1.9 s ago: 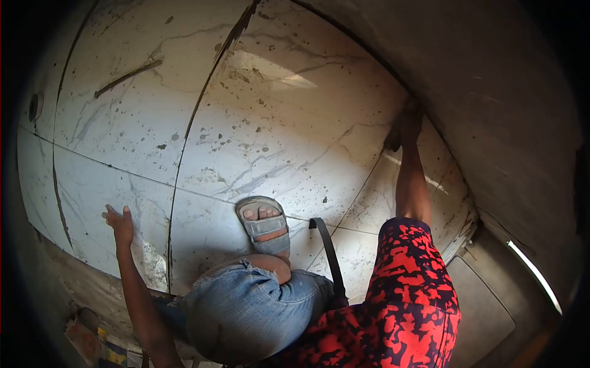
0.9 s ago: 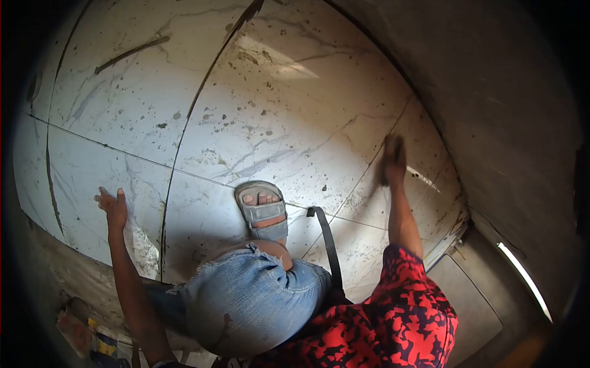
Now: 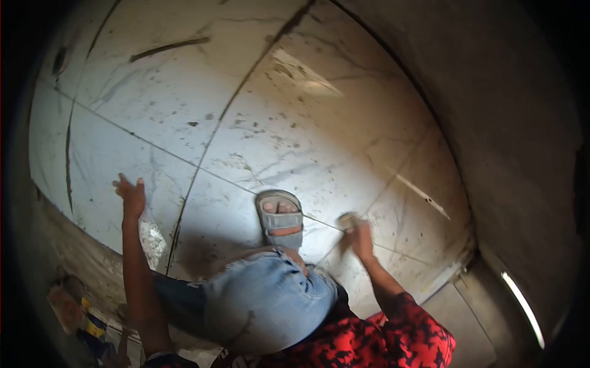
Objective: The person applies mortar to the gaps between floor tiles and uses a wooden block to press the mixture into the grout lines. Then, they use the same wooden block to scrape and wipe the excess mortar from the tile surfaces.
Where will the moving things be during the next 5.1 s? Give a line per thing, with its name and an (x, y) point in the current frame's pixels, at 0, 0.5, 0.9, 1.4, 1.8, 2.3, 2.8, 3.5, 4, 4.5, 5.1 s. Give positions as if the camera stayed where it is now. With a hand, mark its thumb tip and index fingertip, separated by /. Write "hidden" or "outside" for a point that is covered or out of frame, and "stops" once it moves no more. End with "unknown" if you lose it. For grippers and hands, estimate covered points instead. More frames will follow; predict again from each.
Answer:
wooden block: (347, 232) (332, 33) (322, 33) (304, 60) (311, 47) (323, 28) (315, 56) (309, 72) (329, 29) (257, 137) (334, 30)
right hand: (351, 226)/(352, 211) (323, 13)/(338, 0) (307, 20)/(318, 1) (291, 42)/(302, 21) (298, 30)/(307, 8) (308, 20)/(305, 4) (297, 57)/(288, 33) (296, 74)/(288, 49) (309, 10)/(312, 3) (230, 121)/(233, 106) (315, 5)/outside

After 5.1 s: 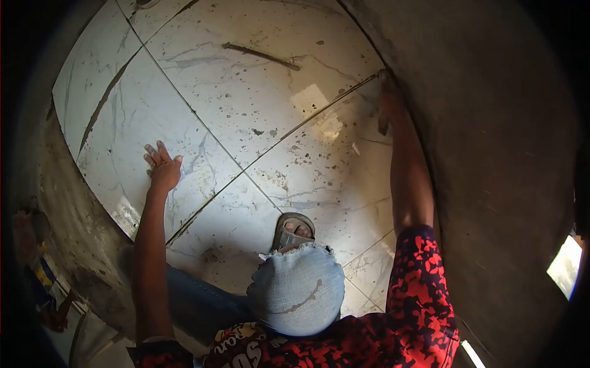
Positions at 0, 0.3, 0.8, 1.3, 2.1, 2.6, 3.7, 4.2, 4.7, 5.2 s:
wooden block: (384, 101) (355, 121) (306, 171) (317, 142) (339, 137) (268, 169) (251, 142) (320, 98) (300, 109) (306, 107)
right hand: (383, 79)/(386, 71) (344, 102)/(346, 92) (279, 161)/(281, 144) (294, 157)/(280, 142) (327, 124)/(332, 103) (365, 156)/(381, 146) unknown

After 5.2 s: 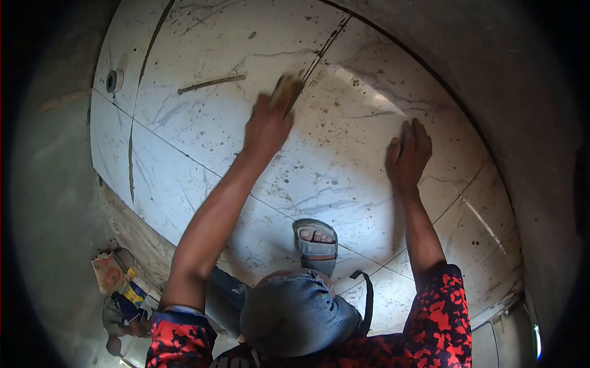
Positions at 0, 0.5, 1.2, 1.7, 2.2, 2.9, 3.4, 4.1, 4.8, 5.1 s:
wooden block: (278, 107) (286, 100) (258, 146) (262, 133) (259, 142) (252, 137) (240, 151) (244, 173) (267, 119) (277, 92)
left hand: (291, 112)/(293, 78) (301, 97)/(305, 62) (265, 137)/(260, 111) (248, 156)/(234, 132) (254, 139)/(253, 132) (241, 138)/(245, 130) (247, 168)/(254, 148) (250, 162)/(241, 145) (283, 90)/(273, 79) (290, 74)/(276, 62)

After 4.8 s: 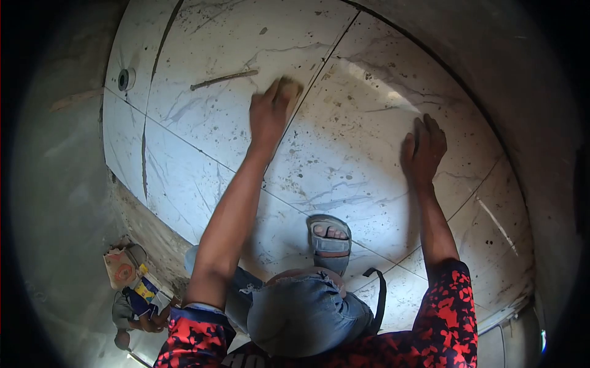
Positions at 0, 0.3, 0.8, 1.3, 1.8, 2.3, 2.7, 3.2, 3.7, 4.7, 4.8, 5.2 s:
wooden block: (280, 114) (289, 87) (328, 36) (338, 34) (291, 96) (298, 84) (268, 153) (283, 132) (301, 147) (345, 109) (343, 133) (360, 100)
left hand: (296, 84)/(286, 73) (302, 68)/(288, 56) (334, 25)/(327, 18) (347, 18)/(334, 12) (304, 74)/(292, 66) (302, 75)/(293, 65) (278, 133)/(268, 122) (294, 93)/(282, 90) (291, 133)/(280, 130) (238, 214)/(207, 187) stops
right hand: (412, 134)/(420, 119) (412, 134)/(419, 119) (412, 136)/(419, 120) (412, 134)/(419, 120) (413, 136)/(419, 121) (409, 136)/(415, 120) (407, 136)/(414, 120) (409, 136)/(416, 120) (307, 164)/(305, 133) (337, 111)/(332, 84) (336, 119)/(331, 92) (350, 96)/(342, 70)

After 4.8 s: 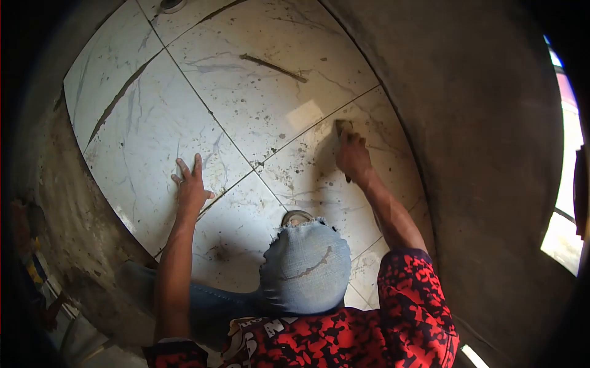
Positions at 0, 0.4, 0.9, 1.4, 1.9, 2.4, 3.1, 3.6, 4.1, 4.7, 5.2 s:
wooden block: (347, 150) (364, 134) (360, 134) (356, 133) (356, 133) (359, 121) (339, 136) (356, 119) (353, 95) (312, 113) (273, 159)
right hand: (347, 139)/(351, 122) (359, 129)/(362, 112) (359, 132)/(357, 114) (353, 128)/(353, 111) (345, 132)/(353, 123) (347, 124)/(357, 120) (340, 135)/(337, 121) (348, 119)/(350, 104) (348, 104)/(341, 87) (309, 118)/(303, 104) (266, 166)/(259, 156)

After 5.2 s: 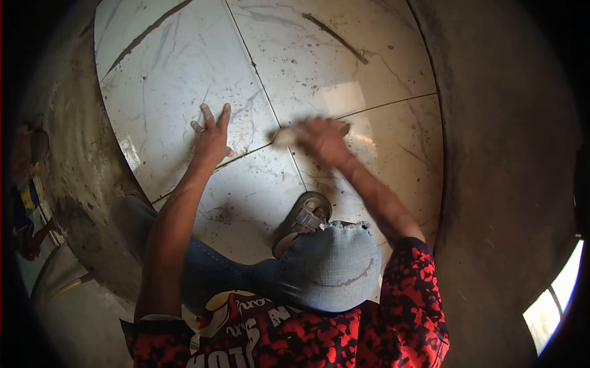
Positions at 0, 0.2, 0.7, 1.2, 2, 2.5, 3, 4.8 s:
wooden block: (311, 133) (347, 99) (298, 141) (342, 127) (310, 126) (317, 119) (302, 128) (231, 197)
left hand: (229, 150)/(225, 102) (230, 152)/(226, 105) (230, 152)/(224, 103) (229, 150)/(225, 102) (228, 152)/(227, 106) (227, 146)/(226, 102) (212, 134)/(224, 101) (185, 340)/(192, 323)
right hand: (301, 138)/(296, 126) (325, 113)/(322, 105) (293, 144)/(284, 133) (338, 131)/(329, 114) (306, 126)/(285, 119) (313, 128)/(296, 106) (298, 133)/(273, 118) (219, 189)/(233, 179)

